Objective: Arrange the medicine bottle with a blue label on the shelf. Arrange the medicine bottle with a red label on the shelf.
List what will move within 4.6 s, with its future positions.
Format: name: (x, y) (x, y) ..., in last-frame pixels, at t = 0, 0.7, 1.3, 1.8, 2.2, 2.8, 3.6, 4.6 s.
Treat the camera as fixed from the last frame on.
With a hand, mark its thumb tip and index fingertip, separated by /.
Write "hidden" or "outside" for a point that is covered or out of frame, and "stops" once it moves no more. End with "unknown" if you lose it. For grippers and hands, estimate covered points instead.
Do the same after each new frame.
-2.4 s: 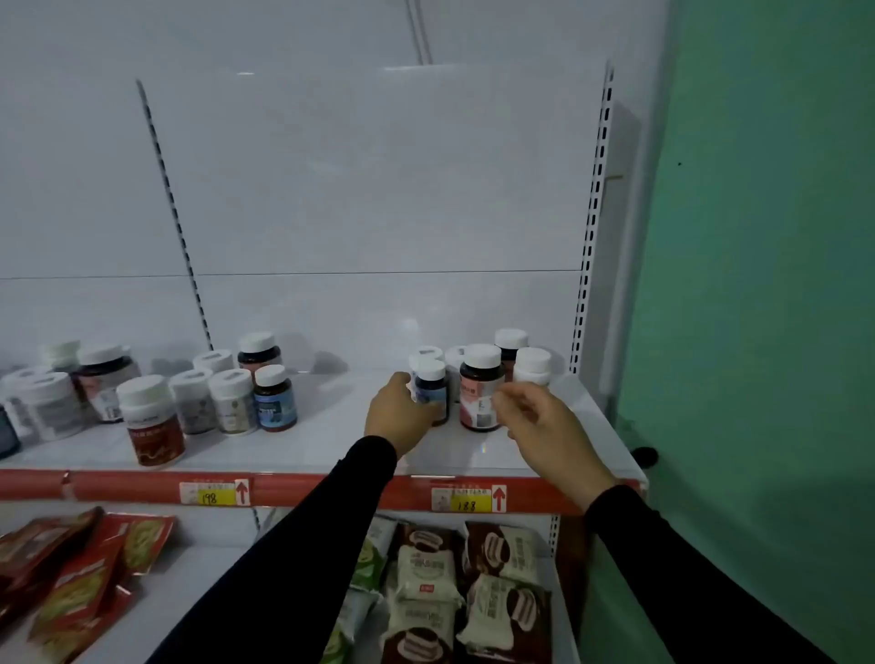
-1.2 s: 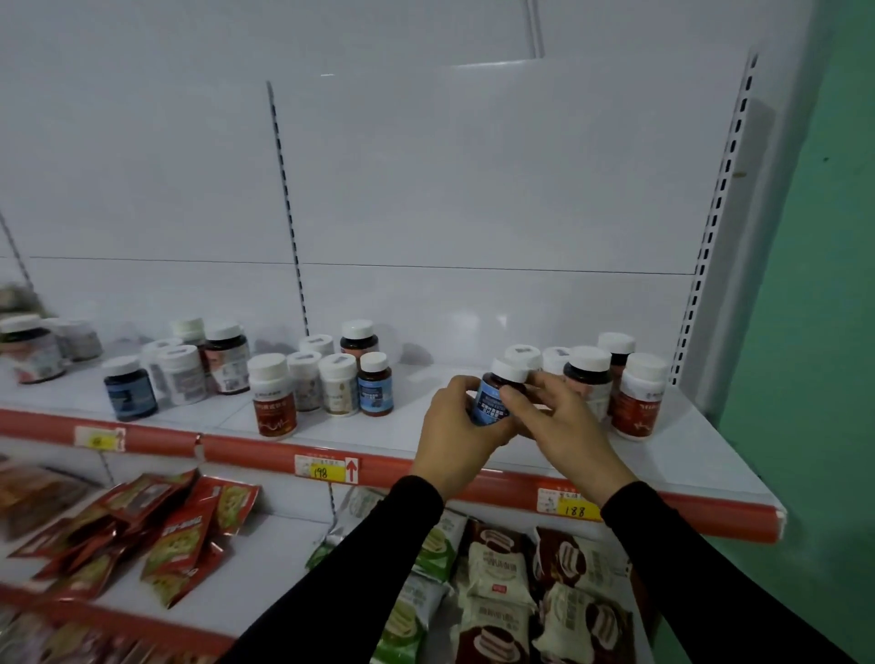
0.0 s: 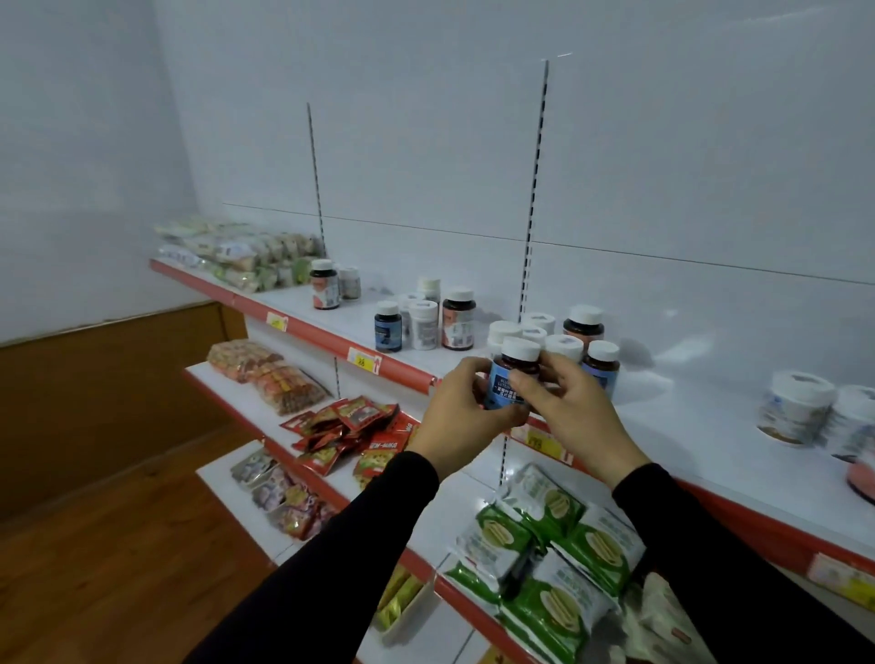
dark medicine bottle with blue label: (513, 375) (376, 331) (362, 281) (351, 302) (369, 315) stops
left hand: (529, 409)/(510, 371) (338, 340)/(337, 316) (350, 283)/(359, 259) (342, 305)/(351, 284) (362, 322)/(369, 299) (361, 327)/(375, 303) (416, 260)/(445, 256) (862, 376)/outside
right hand: (511, 372)/(510, 354) (363, 324)/(376, 308) (349, 274)/(363, 261) (376, 294)/(390, 294) (380, 319)/(400, 315) (379, 321)/(395, 319) (443, 286)/(468, 275) outside

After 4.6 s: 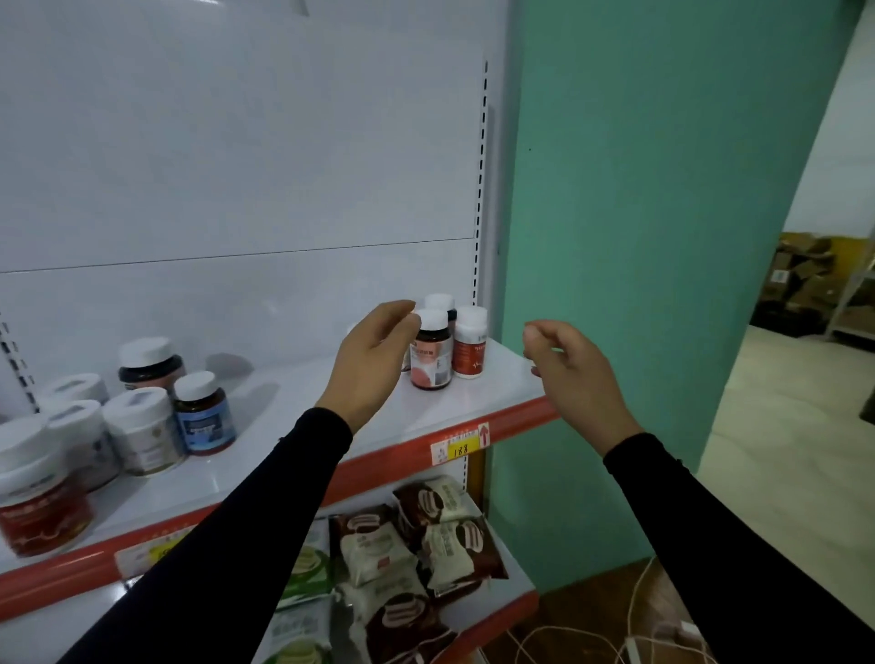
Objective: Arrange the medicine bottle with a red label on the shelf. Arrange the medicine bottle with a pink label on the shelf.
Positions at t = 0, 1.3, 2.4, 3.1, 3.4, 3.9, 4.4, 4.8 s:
white medicine bottle with red label: (469, 342) (469, 343) (263, 408) (115, 460) stops
left hand: (410, 317)/(420, 304) (506, 361)/(480, 333) (67, 478)/(59, 477) (45, 500)/(18, 476) (46, 504)/(18, 475) outside (367, 334)/(371, 324) (459, 349)/(423, 341)
right hand: (527, 328)/(520, 328) (483, 296)/(472, 296) (256, 414)/(261, 362) (77, 472)/(91, 415) (86, 482)/(100, 436) (199, 397)/(219, 373) (465, 318)/(461, 312) (506, 307)/(495, 304)

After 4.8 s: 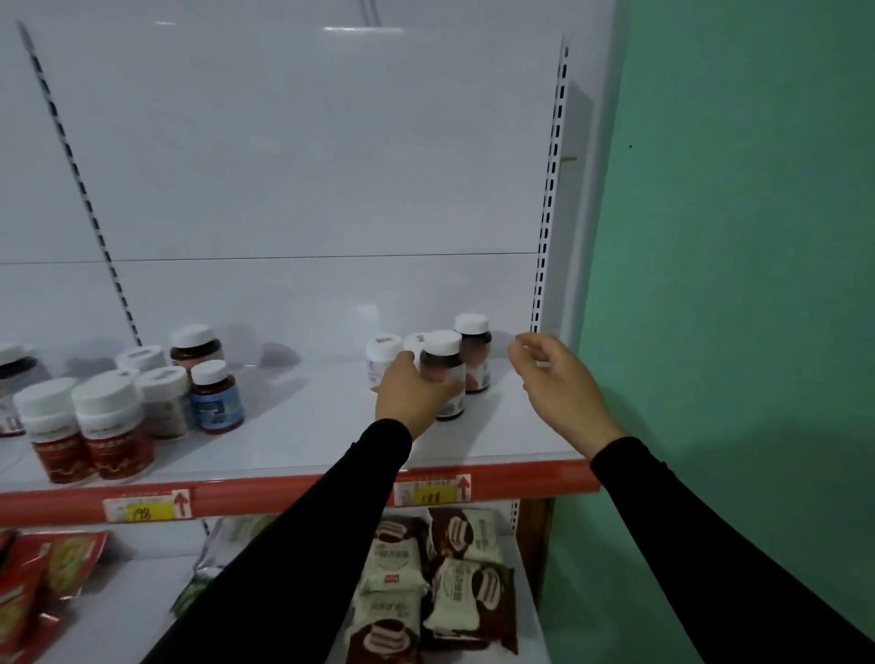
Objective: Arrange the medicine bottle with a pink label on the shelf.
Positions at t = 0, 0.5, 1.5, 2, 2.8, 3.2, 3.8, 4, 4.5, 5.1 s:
dark medicine bottle with pink label: (442, 374) (452, 349) (364, 345) outside outside outside outside outside outside outside
left hand: (461, 381)/(429, 365) (472, 365)/(433, 345) (373, 378)/(354, 340) outside outside outside outside outside outside outside
right hand: (511, 343)/(512, 336) (458, 338)/(465, 323) (357, 337)/(356, 314) outside outside outside outside outside outside outside

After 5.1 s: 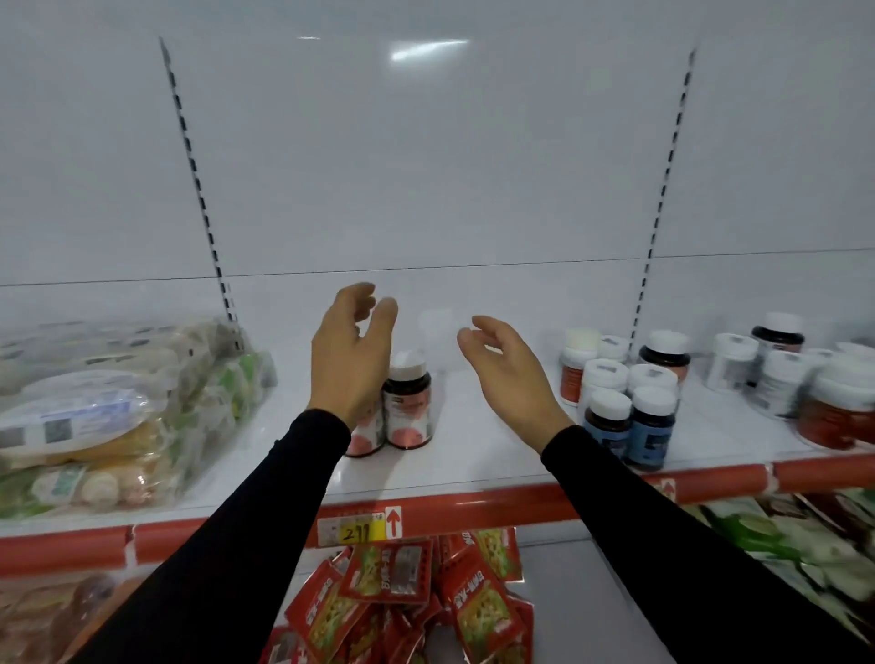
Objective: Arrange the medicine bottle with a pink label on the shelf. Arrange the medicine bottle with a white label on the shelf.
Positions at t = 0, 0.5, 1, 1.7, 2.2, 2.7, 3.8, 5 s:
dark medicine bottle with pink label: outside outside outside outside outside outside outside (477, 385)
left hand: (387, 301)/(379, 284) outside outside outside outside outside outside (370, 414)/(324, 396)
right hand: (463, 330)/(468, 316) outside outside outside outside outside outside (468, 389)/(479, 332)

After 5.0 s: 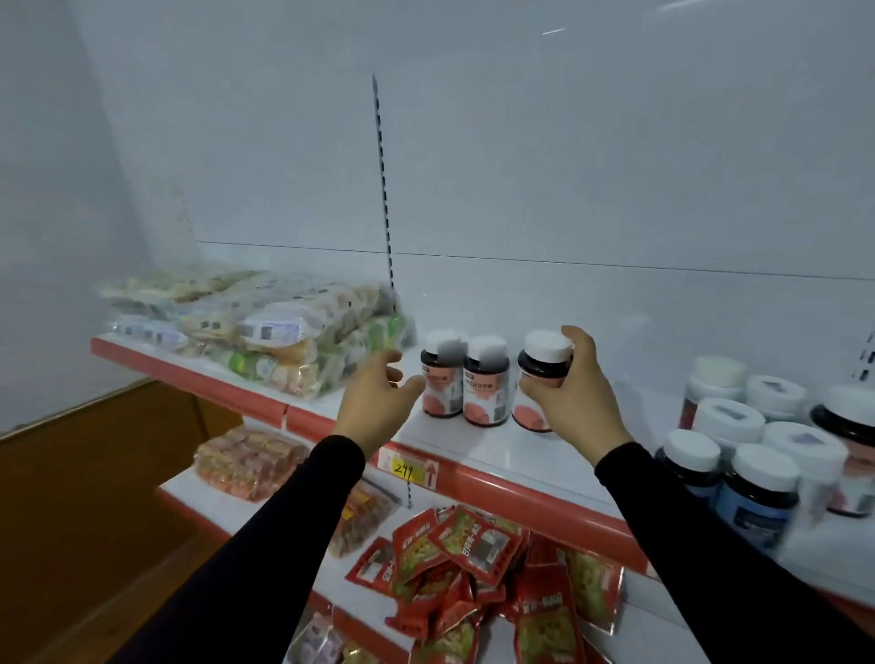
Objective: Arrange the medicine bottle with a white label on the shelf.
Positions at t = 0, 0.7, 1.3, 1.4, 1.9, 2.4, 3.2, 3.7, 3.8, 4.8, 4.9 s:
dark medicine bottle with pink label: (543, 382) (523, 383) stops
left hand: (421, 373)/(399, 351) (442, 383)/(431, 355) (544, 295)/(558, 272) (627, 311)/(645, 287) outside outside outside outside outside outside outside
right hand: (525, 381)/(558, 329) (511, 384)/(543, 336) (628, 320)/(656, 288) (768, 342)/(804, 302) unknown

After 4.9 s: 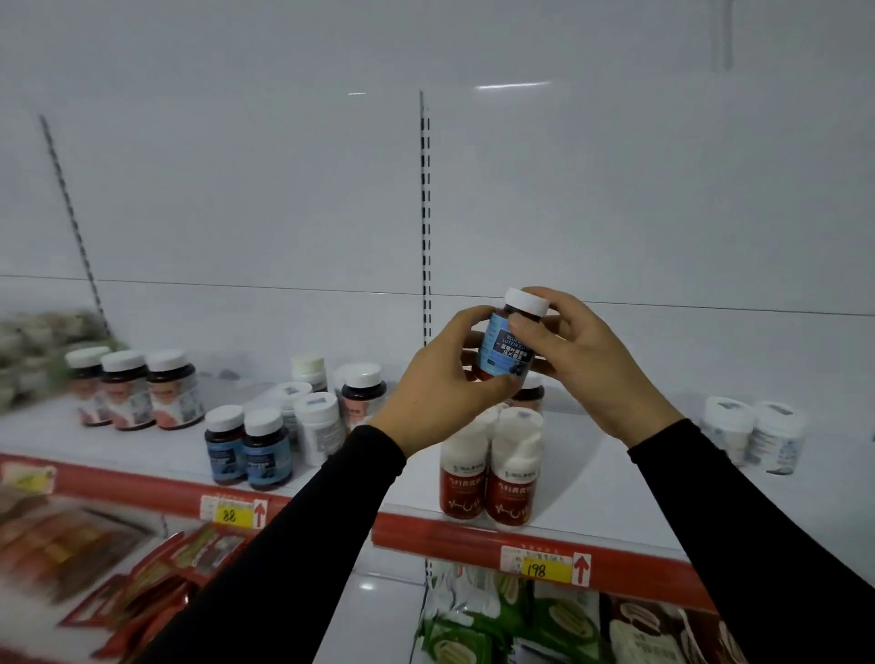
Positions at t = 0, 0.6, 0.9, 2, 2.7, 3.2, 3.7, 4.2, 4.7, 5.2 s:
dark medicine bottle with blue label: (510, 337) (313, 425) (289, 453) hidden (335, 447) (335, 447) (335, 447) (335, 447) (335, 447) hidden
white medicine bottle with white label: (520, 428) (520, 428) (520, 428) (520, 428) (520, 428) (527, 429) (593, 354) (621, 344) (718, 395) (854, 437)
left hand: (520, 376)/(503, 310) (180, 392)/(183, 381) (192, 410)/(203, 408) (365, 330)/(393, 328) (492, 308)/(505, 321) (493, 317)/(506, 333) (608, 364)/(595, 320) (658, 374)/(613, 302) (746, 418)/(708, 345) (744, 438)/(712, 401)
right hand: (514, 315)/(517, 291) (304, 418)/(327, 378) (292, 447)/(301, 407) (456, 323)/(464, 313) (536, 389)/(534, 370) (517, 423)/(518, 390) (607, 322)/(596, 308) (639, 323)/(631, 302) (726, 378)/(735, 343) (851, 437)/(860, 395)

